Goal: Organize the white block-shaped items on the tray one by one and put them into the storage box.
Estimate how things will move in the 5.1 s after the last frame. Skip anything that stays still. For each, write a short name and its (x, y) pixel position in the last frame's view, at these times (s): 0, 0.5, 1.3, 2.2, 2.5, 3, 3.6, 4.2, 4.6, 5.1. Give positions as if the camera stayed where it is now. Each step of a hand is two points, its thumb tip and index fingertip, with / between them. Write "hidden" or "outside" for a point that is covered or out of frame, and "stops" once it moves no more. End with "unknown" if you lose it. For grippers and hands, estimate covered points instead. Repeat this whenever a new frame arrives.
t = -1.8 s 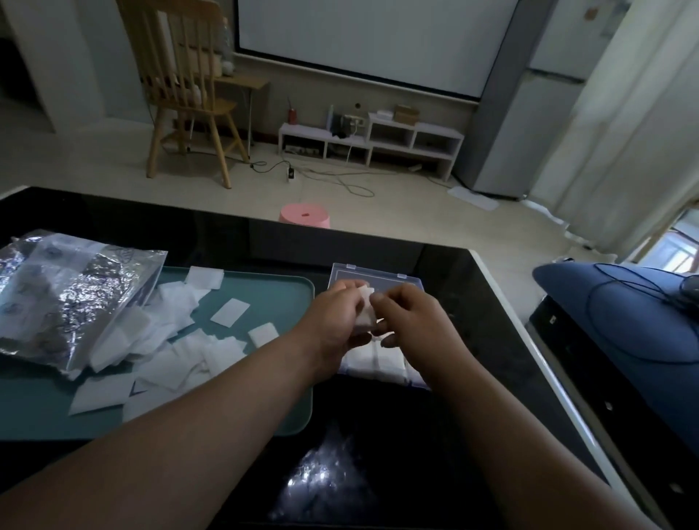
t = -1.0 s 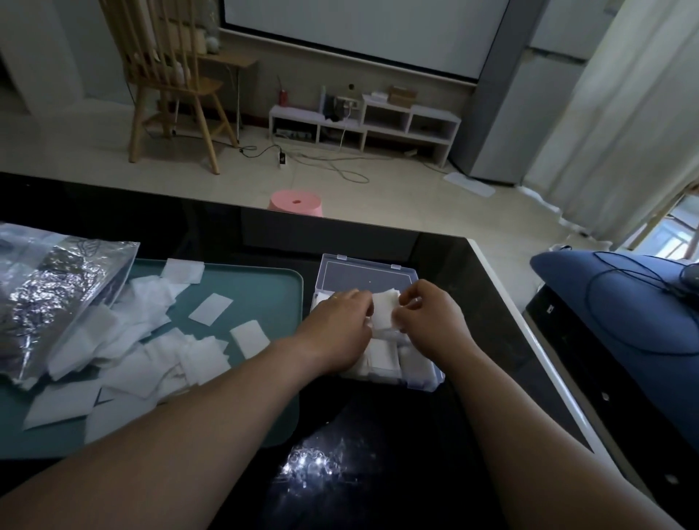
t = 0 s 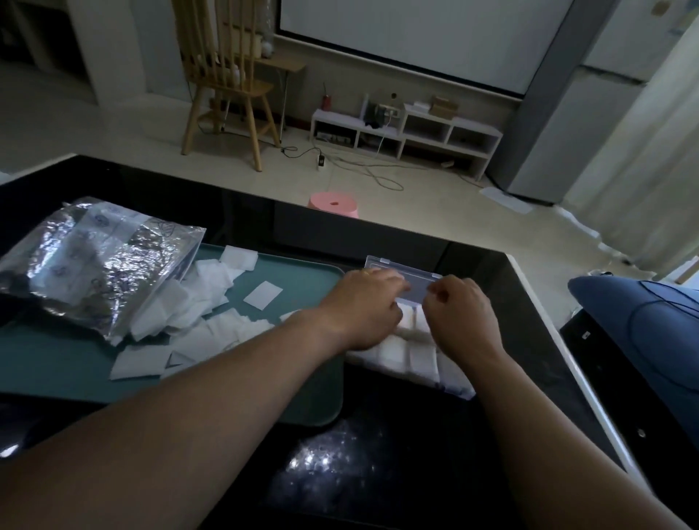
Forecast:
stack of white square pads: (230, 329) (230, 329) (252, 330) (283, 281) (293, 272) (240, 292) (245, 310) (246, 321) (242, 317) (180, 269)
left hand: (394, 302)/(408, 283) (192, 331)/(206, 308) (243, 346)/(230, 316) (263, 278)/(275, 281) (269, 257)/(282, 265) (234, 236)/(259, 258) (249, 274)/(281, 282) (254, 257)/(292, 293) (246, 258)/(267, 295) (186, 242)/(202, 227)
right hand: (432, 292)/(428, 290) (237, 340)/(257, 302) (264, 337)/(264, 318) (281, 281)/(288, 273) (279, 279)/(288, 278) (224, 310)/(248, 285) (240, 303)/(243, 297) (207, 359)/(240, 314) (211, 348)/(240, 306) (266, 306)/(267, 314)

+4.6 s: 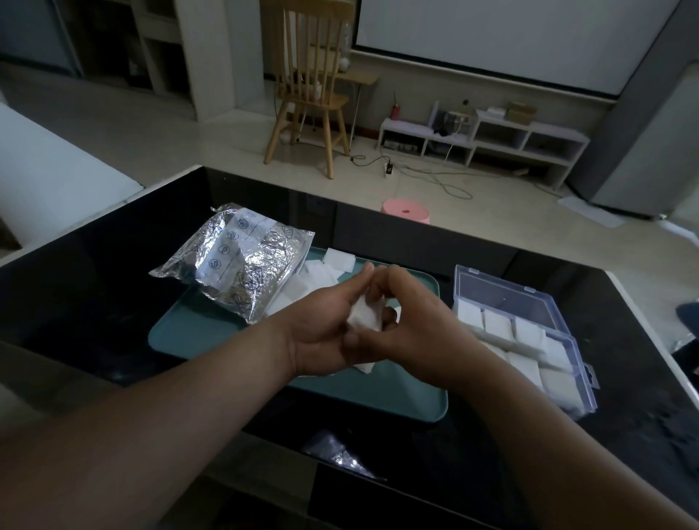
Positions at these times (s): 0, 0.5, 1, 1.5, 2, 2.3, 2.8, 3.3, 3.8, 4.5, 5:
stack of white square pads: (366, 314) (310, 269) (294, 271) (299, 287) (356, 293) (357, 303) (351, 303) (360, 305) (360, 312) (359, 321) (365, 314)
small bunch of white pads: hidden (355, 351) (316, 334) (367, 299) (384, 298) (365, 310) (366, 294) (360, 305) (360, 312) hidden hidden
left hand: (379, 262)/(401, 295) (328, 245)/(338, 233) (314, 251)/(319, 232) (320, 272)/(325, 258) (377, 271)/(374, 283) (374, 283)/(372, 272) (371, 277)/(380, 274) (375, 269)/(389, 283) (373, 266)/(390, 292) (374, 266)/(398, 310) (367, 264)/(408, 304)
right hand: (350, 338)/(374, 304) (380, 306)/(379, 314) (312, 346)/(321, 317) (369, 312)/(378, 318) (381, 301)/(367, 309) (371, 303)/(374, 319) (375, 296)/(375, 309) (378, 293)/(382, 310) (377, 301)/(381, 316) (346, 354)/(372, 318) (360, 338)/(379, 313)

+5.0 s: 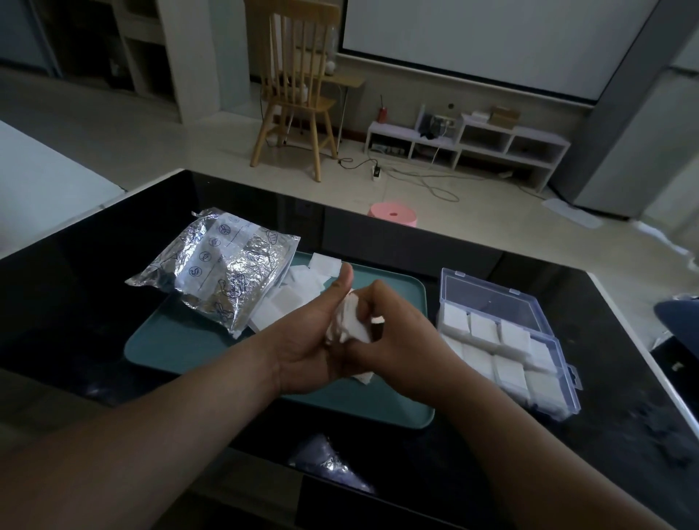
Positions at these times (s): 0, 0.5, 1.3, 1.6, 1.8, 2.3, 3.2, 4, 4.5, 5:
stack of white square pads: (349, 321) (388, 329) (529, 334) (592, 333) (558, 337) (549, 348) (551, 347) (541, 351) stops
stack of white square pads: hidden hidden (342, 355) (342, 355) (342, 355) (342, 355) (342, 355) (343, 357) (349, 355) (379, 308)
left hand: (351, 270)/(392, 311) (390, 277)/(427, 302) (512, 333)/(521, 304) (513, 317)/(527, 309) (520, 339)/(526, 343) (523, 339)/(533, 329) (538, 348)/(538, 332) (321, 365)/(327, 338) (331, 362)/(328, 349) (361, 317)/(353, 318)
right hand: (344, 346)/(363, 320) (377, 353)/(397, 325) (522, 335)/(528, 334) (592, 340)/(595, 335) (565, 341)/(566, 334) (562, 343)/(563, 343) (557, 339)/(559, 328) (363, 366)/(344, 339) (356, 373)/(361, 350) (371, 336)/(365, 323)

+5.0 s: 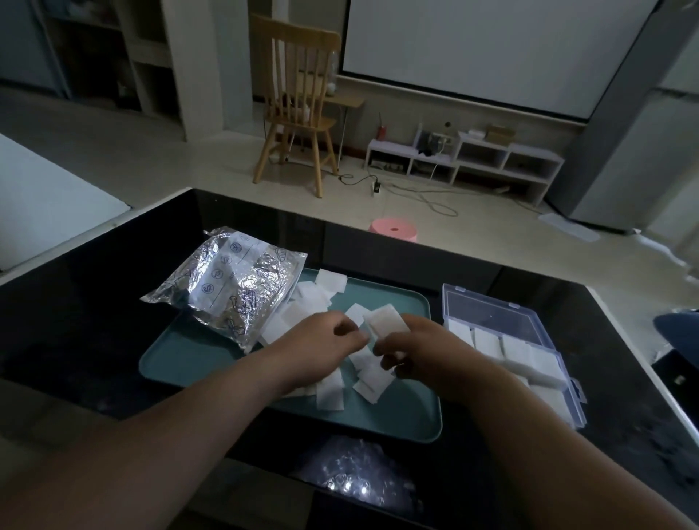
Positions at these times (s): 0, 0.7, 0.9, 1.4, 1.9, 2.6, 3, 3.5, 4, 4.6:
stack of white square pads: (386, 322) (318, 315) (314, 322) (319, 363) (305, 319) (283, 309) (299, 328) (322, 339) (317, 325) (300, 330)
small bunch of white pads: (374, 381) (374, 381) (371, 373) (374, 336) (303, 319) hidden hidden hidden hidden hidden
thin white square pads: hidden (328, 392) (328, 392) (328, 392) (328, 392) (322, 386) (355, 359) (342, 328) (314, 326) hidden
left hand: (370, 332)/(361, 333) (328, 298)/(329, 285) (334, 296)/(331, 296) (345, 333)/(343, 346) (319, 302)/(323, 290) (303, 288)/(302, 289) (323, 314)/(322, 315) (342, 295)/(360, 327) (337, 281)/(350, 306) (312, 319)/(327, 305)
right hand: (379, 350)/(372, 338) (377, 323)/(379, 330) (359, 392)/(374, 356) (374, 334)/(386, 347) (366, 303)/(355, 306) (323, 371)/(332, 364) (363, 339)/(368, 338) (336, 311)/(341, 316) (342, 295)/(340, 289) (341, 379)/(351, 360)

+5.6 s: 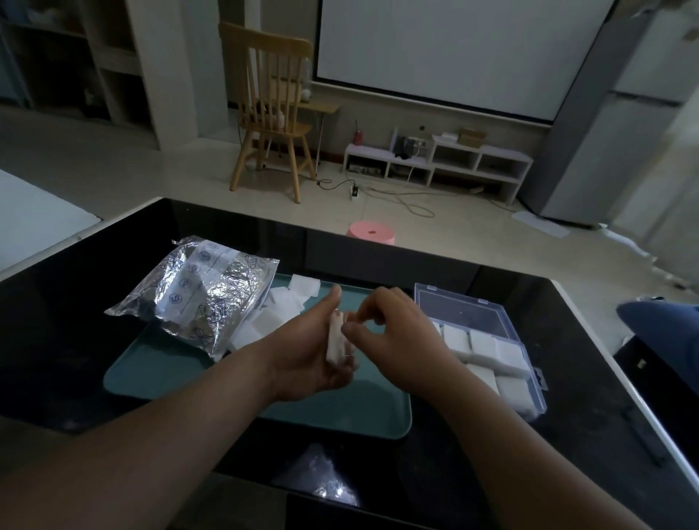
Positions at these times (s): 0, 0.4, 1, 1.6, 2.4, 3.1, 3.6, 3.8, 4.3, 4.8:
stack of white square pads: (337, 338) (387, 332) (405, 340) (432, 358) (428, 359) (425, 359) (425, 359) (425, 359) hidden hidden
stack of white square pads: (260, 325) (260, 325) (260, 325) (260, 325) (260, 325) (262, 331) (281, 339) (308, 348) (337, 326) (361, 315)
left hand: (346, 287)/(376, 320) (380, 309)/(396, 321) (408, 336)/(418, 337) (411, 355)/(419, 347) (378, 328)/(389, 323) (246, 328)/(262, 312) (270, 349)/(280, 324) (293, 362)/(295, 328) (317, 333)/(313, 302) (338, 289)/(332, 293)
right hand: (344, 326)/(359, 317) (385, 340)/(400, 353) (406, 327)/(405, 337) (442, 356)/(445, 354) (414, 328)/(415, 332) (251, 351)/(273, 311) (284, 338)/(288, 325) (319, 350)/(322, 337) (352, 336)/(354, 329) (363, 325)/(355, 322)

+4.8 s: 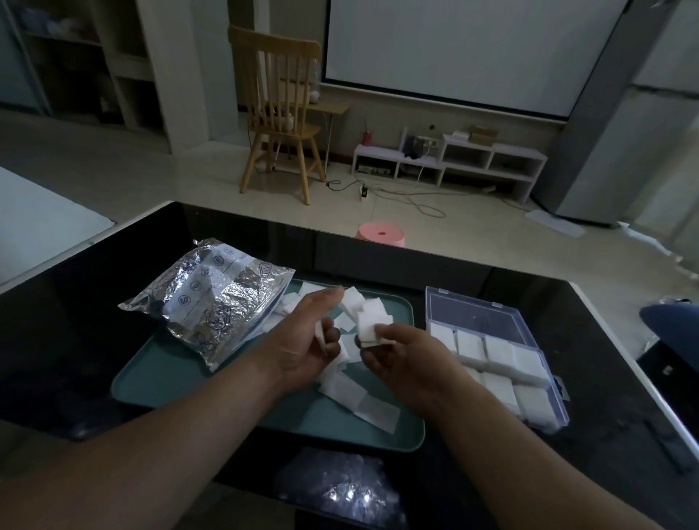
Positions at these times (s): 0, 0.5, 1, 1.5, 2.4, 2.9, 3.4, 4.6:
stack of white square pads: (371, 322) (351, 330) (347, 342) (339, 353) (347, 349) (366, 351) (400, 348) (447, 349)
left hand: (347, 296)/(341, 299) (321, 296)/(329, 290) (355, 319)/(372, 319) (351, 329)/(366, 338) (364, 315)/(382, 333) (376, 319)/(395, 330) (406, 327)/(420, 323) (449, 331)/(459, 330)
right hand: (373, 333)/(365, 329) (360, 341)/(356, 334) (368, 331)/(363, 336) (348, 348)/(354, 349) (334, 373)/(365, 352) (356, 374)/(382, 344) (405, 354)/(414, 357) (440, 343)/(439, 361)

